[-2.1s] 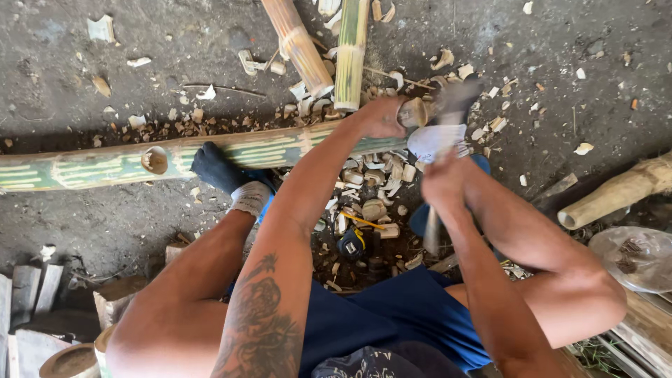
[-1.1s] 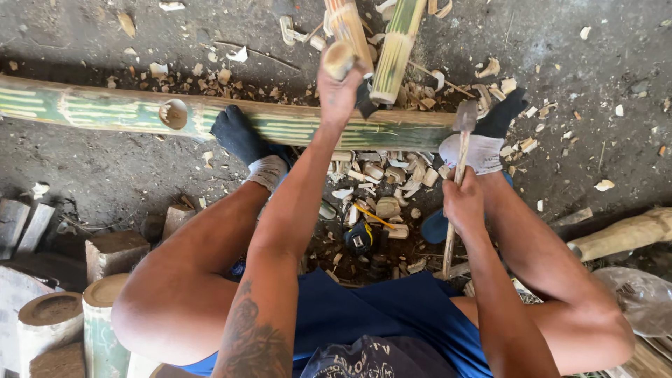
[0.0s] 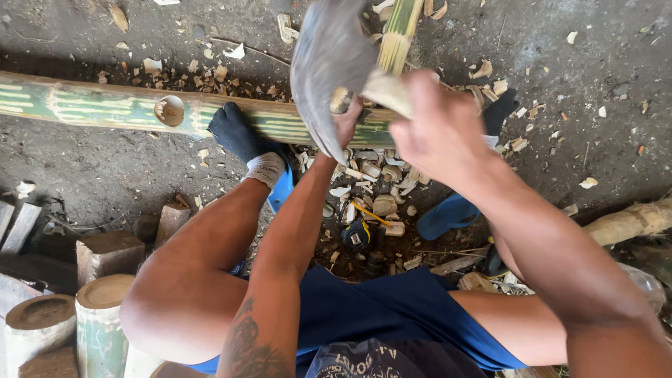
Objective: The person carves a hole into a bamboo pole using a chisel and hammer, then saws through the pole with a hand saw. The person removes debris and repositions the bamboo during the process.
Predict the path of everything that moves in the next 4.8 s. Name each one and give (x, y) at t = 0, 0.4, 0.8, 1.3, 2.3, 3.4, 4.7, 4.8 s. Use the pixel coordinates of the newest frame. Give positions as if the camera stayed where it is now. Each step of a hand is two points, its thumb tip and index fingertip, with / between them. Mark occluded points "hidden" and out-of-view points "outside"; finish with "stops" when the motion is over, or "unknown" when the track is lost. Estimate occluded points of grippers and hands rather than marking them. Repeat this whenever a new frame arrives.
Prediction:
wooden-handled chisel: (341, 102) (327, 89) (330, 90) (329, 83) (433, 73) (454, 115) (386, 76) (415, 111)
claw hammer with wooden handle: (380, 89) (268, 19) (306, 63) (366, 82) (657, 159) outside (468, 153) (461, 155)
left hand: (361, 95)/(356, 84) (353, 91)/(343, 76) (351, 84)/(345, 75) (350, 83)/(348, 79) (446, 91)/(446, 55) (447, 139)/(453, 103) (413, 101)/(408, 80) (421, 106)/(420, 86)
right hand: (414, 108)/(413, 87) (355, 81)/(349, 46) (361, 85)/(353, 46) (392, 115)/(392, 88) (613, 177)/(622, 172) (636, 163)/(635, 156) (458, 176)/(459, 172) (456, 177)/(457, 172)

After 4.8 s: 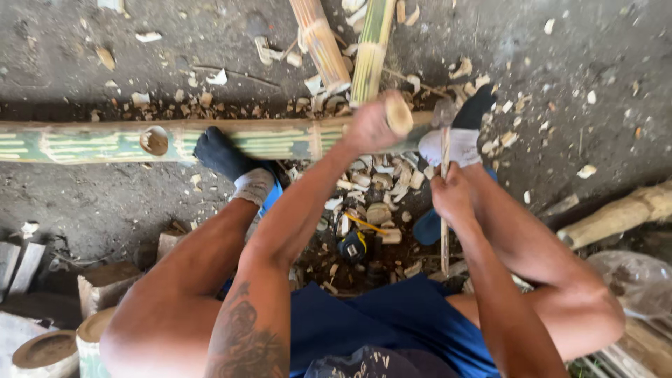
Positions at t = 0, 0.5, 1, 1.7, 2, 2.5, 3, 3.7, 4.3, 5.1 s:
wooden-handled chisel: (392, 117) (310, 71) (294, 115) (306, 123) (311, 131) (315, 127) (316, 132) (336, 150) (336, 72) (390, 72)
claw hammer with wooden handle: (445, 155) (436, 154) (427, 150) (386, 93) (310, 137) (319, 135) (325, 136) (421, 166) (434, 174) (459, 172)
left hand: (397, 111)/(394, 91) (320, 66)/(311, 52) (306, 105)/(296, 100) (322, 113)/(313, 110) (327, 116)/(312, 109) (331, 119)/(315, 113) (331, 120)/(322, 111) (352, 144)/(340, 136) (356, 74)/(339, 55) (405, 86)/(396, 49)
right hand: (442, 178)/(443, 173) (430, 177)/(429, 172) (423, 175)/(421, 170) (398, 134)/(395, 117) (341, 135)/(335, 116) (348, 141)/(339, 123) (351, 140)/(348, 123) (418, 185)/(421, 181) (430, 196)/(430, 192) (447, 193)/(448, 190)

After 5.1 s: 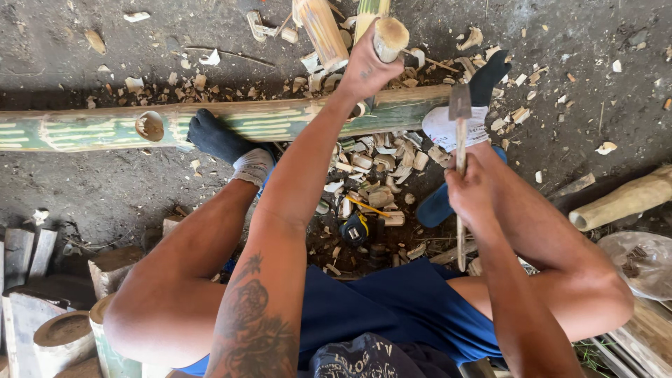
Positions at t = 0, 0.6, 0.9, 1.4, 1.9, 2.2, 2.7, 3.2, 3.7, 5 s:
wooden-handled chisel: (385, 47) (429, 85) (431, 88) (434, 80) (418, 87) (389, 101) (363, 50) (400, 60) (426, 95) (410, 99)
claw hammer with wooden handle: (461, 150) (476, 123) (600, 155) (620, 110) (444, 121) (453, 132) (465, 144) (491, 134) (460, 134) (438, 137)
left hand: (401, 62)/(391, 21) (427, 107)/(438, 63) (428, 107)/(437, 61) (423, 108)/(432, 70) (414, 106)/(420, 71) (388, 105)/(383, 74) (381, 55)/(372, 29) (411, 80)/(405, 35) (413, 121)/(436, 76) (402, 127)/(409, 91)
right hand: (449, 173)/(449, 170) (468, 137)/(467, 128) (605, 123)/(610, 122) (514, 123)/(523, 112) (444, 147)/(453, 136) (447, 158)/(451, 150) (453, 167)/(455, 161) (474, 162)/(477, 159) (467, 160)/(471, 145) (431, 158)/(439, 145)

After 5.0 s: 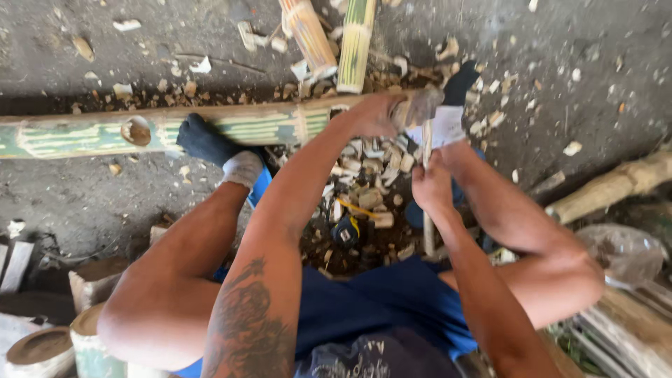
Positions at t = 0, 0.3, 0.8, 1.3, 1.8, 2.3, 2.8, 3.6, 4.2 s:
wooden-handled chisel: (399, 112) (302, 67) (357, 59) (372, 69) (391, 82) (394, 76) (375, 92) (342, 51) (344, 59)
claw hammer with wooden handle: (426, 147) (435, 141) (448, 145) (528, 96) (565, 85) (497, 79) (419, 104) (431, 92) (404, 40)
left hand: (393, 138)/(399, 105) (338, 71)/(322, 57) (381, 65)/(363, 37) (396, 84)/(376, 56) (398, 105)/(384, 58) (396, 110)/(388, 67) (385, 124)/(381, 87) (360, 54)/(349, 28) (361, 64)/(352, 37)
right hand: (421, 167)/(428, 155) (428, 164)/(432, 155) (439, 167)/(441, 161) (484, 124)/(498, 108) (463, 116)/(468, 108) (453, 103)/(467, 83) (417, 137)/(422, 127) (426, 123)/(426, 119) (419, 70)/(425, 46)

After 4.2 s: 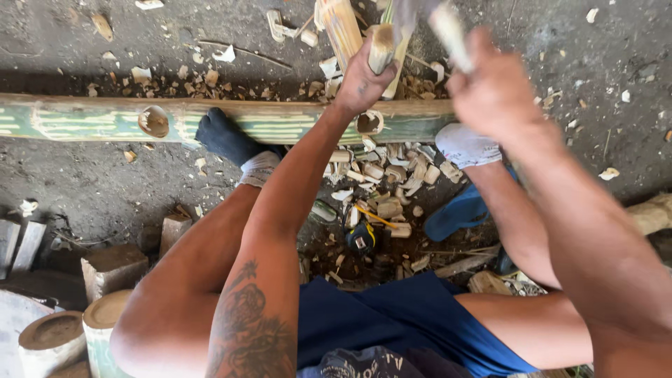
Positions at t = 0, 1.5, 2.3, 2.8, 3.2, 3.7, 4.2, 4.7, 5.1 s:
wooden-handled chisel: (379, 55) (386, 50) (373, 83) (396, 77) (380, 76) (364, 87) (361, 92) (380, 96) (356, 75)
claw hammer with wooden handle: (454, 42) (511, 76) (400, 96) (431, 107) (457, 97) (492, 67) (411, 84) (411, 118) (436, 111)
left hand: (397, 62)/(391, 31) (400, 60)/(398, 25) (391, 72)/(394, 43) (419, 104)/(414, 67) (397, 87)/(389, 58) (382, 95)/(371, 69) (388, 102)/(375, 82) (412, 92)/(409, 73) (379, 78)/(363, 58)
right hand: (465, 76)/(475, 50) (504, 103)/(503, 95) (416, 113)/(433, 74) (429, 135)/(436, 124) (454, 129)/(457, 117) (474, 103)/(485, 68) (424, 130)/(433, 109) (418, 138)/(427, 123) (430, 129)/(441, 111)

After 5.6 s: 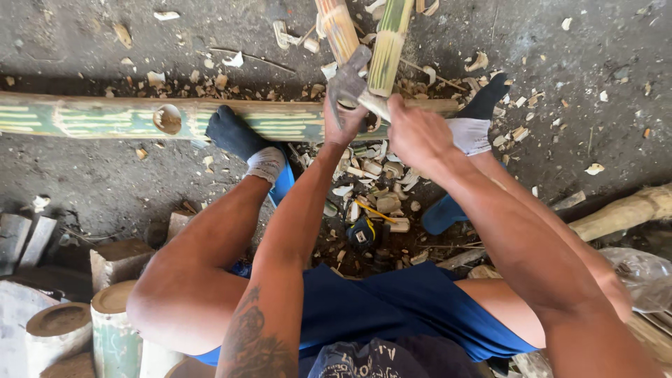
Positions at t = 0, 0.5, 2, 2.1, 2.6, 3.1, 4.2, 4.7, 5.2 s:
wooden-handled chisel: (348, 102) (359, 94) (373, 39) (379, 46) (387, 57) (384, 65) (374, 64) (385, 77) (392, 81)
claw hammer with wooden handle: (376, 105) (385, 99) (480, 22) (480, 4) (490, 83) (478, 8) (477, 48) (525, 17) (428, 78)
left hand: (372, 96)/(354, 77) (382, 98)/(364, 72) (389, 45)/(373, 22) (394, 51)/(380, 28) (402, 64)/(390, 44) (402, 75)/(387, 49) (394, 67)/(387, 52) (400, 81)/(395, 64) (403, 92)/(394, 68)
right hand: (398, 124)/(401, 97) (398, 114)/(403, 90) (478, 49)/(475, 36) (473, 32)/(473, 12) (457, 9)/outside (451, 42)/(467, 14) (473, 82)/(479, 68) (484, 58)/(503, 19) (434, 116)/(444, 101)

